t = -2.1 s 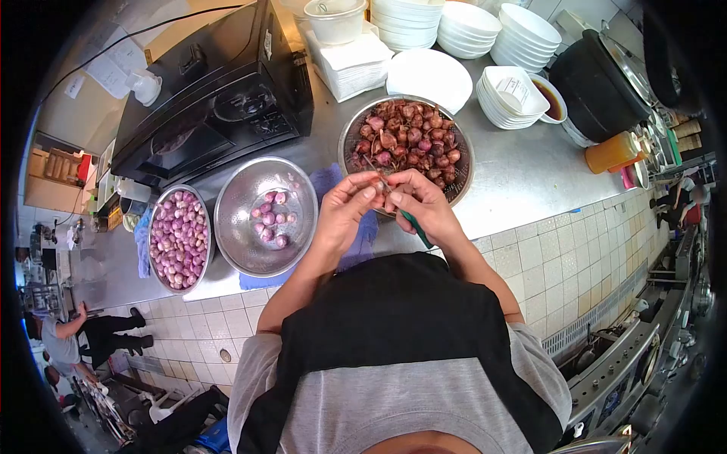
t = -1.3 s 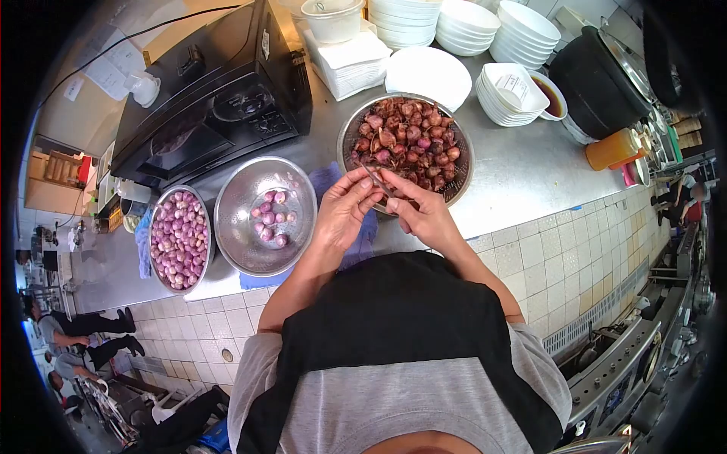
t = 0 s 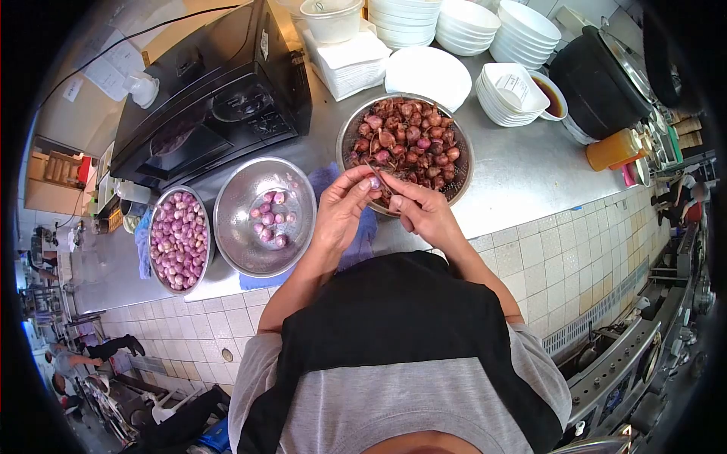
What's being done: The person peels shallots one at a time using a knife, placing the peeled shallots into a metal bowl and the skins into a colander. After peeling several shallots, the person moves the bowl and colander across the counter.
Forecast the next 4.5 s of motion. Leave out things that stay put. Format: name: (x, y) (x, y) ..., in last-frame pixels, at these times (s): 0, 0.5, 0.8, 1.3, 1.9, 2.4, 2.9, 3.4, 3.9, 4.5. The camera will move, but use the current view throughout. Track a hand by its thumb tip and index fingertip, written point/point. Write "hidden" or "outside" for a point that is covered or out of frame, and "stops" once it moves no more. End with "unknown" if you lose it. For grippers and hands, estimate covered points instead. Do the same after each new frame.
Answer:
green-handled paring knife: (398, 199) (400, 198) (392, 196) (408, 209) (407, 207) (405, 215) (394, 198) (406, 214) (407, 211) (412, 209)

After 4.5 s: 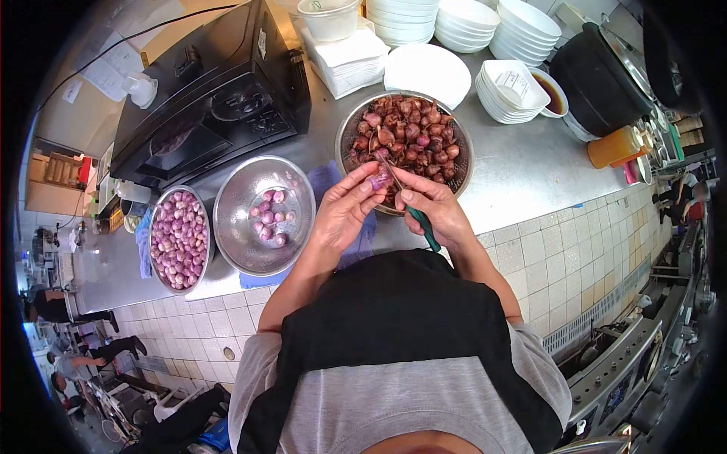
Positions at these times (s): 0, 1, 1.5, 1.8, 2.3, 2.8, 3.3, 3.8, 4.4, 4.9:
green-handled paring knife: (410, 207) (423, 202) (407, 193) (413, 196) (417, 198) (396, 199) (393, 200) (407, 208) (420, 195) (409, 199)
small purple shallot: (377, 179) (359, 183) hidden hidden hidden hidden hidden hidden hidden hidden
small pale shallot: hidden hidden hidden (384, 130) (377, 151) (377, 177) (377, 186) (381, 185) (381, 185) (370, 173)
left hand: (365, 184)/(374, 167) (350, 187)/(360, 168) (341, 168)/(345, 151) (381, 144)/(393, 132) (374, 160)/(375, 142) (365, 178)/(378, 168) (376, 189)/(382, 179) (366, 185)/(377, 170) (367, 188)/(378, 171) (360, 179)/(364, 161)
right hand: (405, 194)/(393, 173) (414, 185)/(405, 160) (411, 197)/(400, 177) (415, 203)/(403, 179) (416, 199)/(406, 170) (398, 208)/(390, 172) (393, 209)/(388, 181) (397, 192)/(392, 179) (415, 177)/(411, 167) (403, 187)/(397, 161)

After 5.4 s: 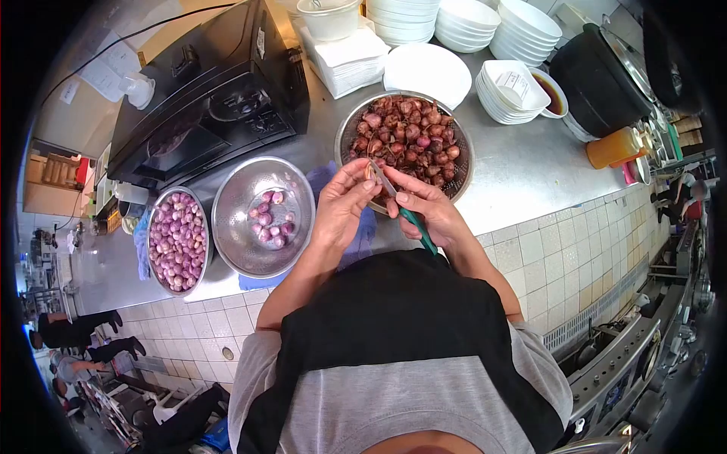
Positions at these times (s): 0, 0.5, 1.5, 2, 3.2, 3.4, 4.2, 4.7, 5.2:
small pale shallot: (371, 174) (370, 175) (371, 178) (372, 179) (376, 183) (377, 180) (342, 181) (253, 232) (253, 232)
left hand: (368, 184)/(367, 163) (365, 182)/(366, 162) (365, 181)/(366, 168) (368, 185)/(371, 169) (372, 187)/(371, 173) (371, 184)/(372, 168) (336, 189)/(339, 172) (295, 197)/(291, 173) (388, 188)/(389, 173)
right hand: (402, 196)/(385, 172) (402, 194)/(387, 172) (402, 194)/(392, 174) (397, 199)/(387, 175) (393, 203)/(384, 176) (403, 193)/(388, 175) (403, 186)/(391, 166) (402, 183)/(404, 180) (410, 181)/(407, 181)

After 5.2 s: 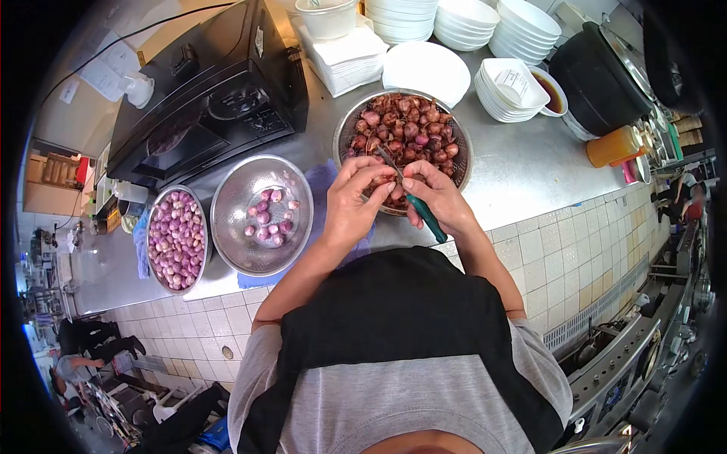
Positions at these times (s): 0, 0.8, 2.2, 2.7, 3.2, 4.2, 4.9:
green-handled paring knife: (410, 195) (401, 211) (402, 211) (400, 211) (405, 212) (403, 205) (412, 205)
small pink shallot: (386, 184) (372, 176) (372, 177) (369, 176) (370, 176) (368, 176) (364, 185)
left hand: (386, 186)/(386, 171) (362, 181)/(363, 165) (363, 182)/(364, 164) (368, 182)/(369, 164) (367, 182)/(366, 162) (355, 175)/(363, 161) (352, 182)/(362, 170)
right hand: (407, 179)/(405, 179) (391, 196)/(382, 170) (392, 199)/(382, 171) (392, 198)/(382, 176) (395, 197)/(386, 170) (395, 194)/(385, 171) (401, 190)/(392, 165)

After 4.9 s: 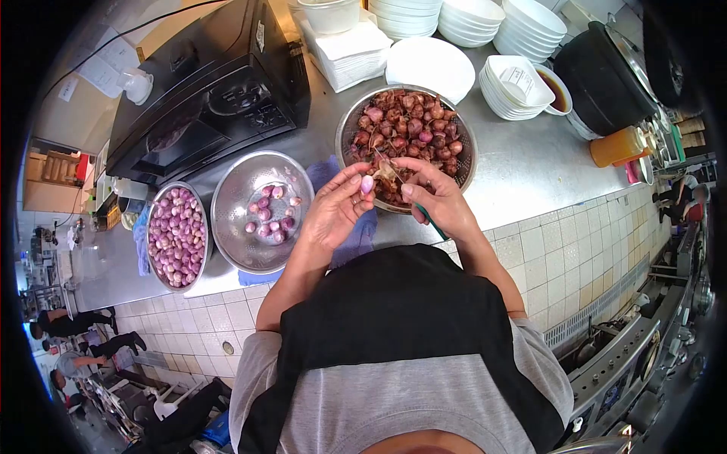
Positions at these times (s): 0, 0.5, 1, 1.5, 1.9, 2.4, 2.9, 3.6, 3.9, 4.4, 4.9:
green-handled paring knife: (416, 204) (412, 204) (391, 200) (381, 198) (394, 187) (416, 193) (431, 199) (393, 199) (395, 201) (388, 198) (403, 214)
small pink shallot: (367, 183) (363, 175) (367, 181) (363, 193) (351, 201) hidden hidden hidden hidden hidden hidden
reddish shallot: (381, 160) (381, 160) (381, 160) (381, 160) (381, 160) (383, 162) (385, 153) (371, 178) (372, 176) (374, 185) (374, 184)
left hand: (355, 180)/(366, 167) (350, 178)/(358, 165) (353, 183)/(354, 173) (351, 193)/(352, 185) (343, 203)/(345, 196) (376, 165)/(382, 154) (381, 166)/(384, 152) (371, 190)/(368, 166) (373, 189)/(369, 166) (372, 194)/(373, 178) (367, 188)/(370, 169)
right hand: (405, 189)/(396, 163) (402, 196)/(392, 170) (388, 207)/(379, 175) (380, 207)/(375, 184) (396, 191)/(388, 169) (415, 193)/(404, 171) (427, 188)/(418, 163) (393, 211)/(386, 173) (393, 212)/(385, 176) (390, 204)/(383, 181) (401, 200)/(388, 173)

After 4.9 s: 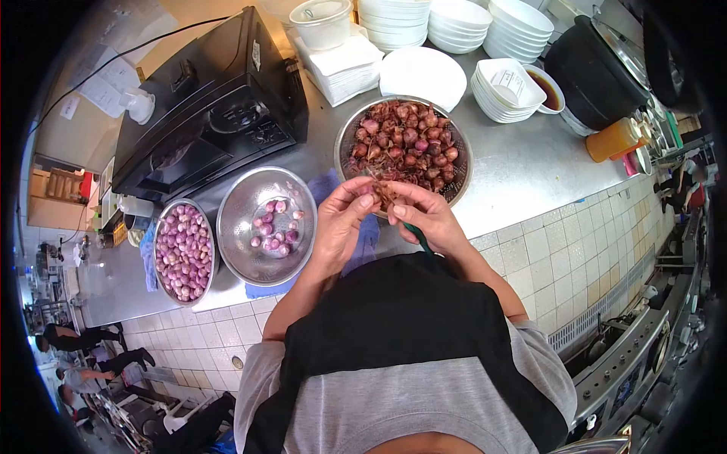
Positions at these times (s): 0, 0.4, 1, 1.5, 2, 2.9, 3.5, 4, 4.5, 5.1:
green-handled paring knife: (401, 221) (393, 209) (400, 212) (410, 208) (390, 201) (409, 208) (386, 200) (407, 211) (391, 208) (407, 209)
right hand: (398, 208)/(385, 183) (391, 217)/(382, 188) (401, 202)/(381, 177) (399, 193)/(390, 171) (392, 210)/(382, 180) (401, 193)/(392, 171) (387, 208)/(381, 186) (395, 194)/(389, 180) (391, 214)/(376, 187) (397, 196)/(386, 176)

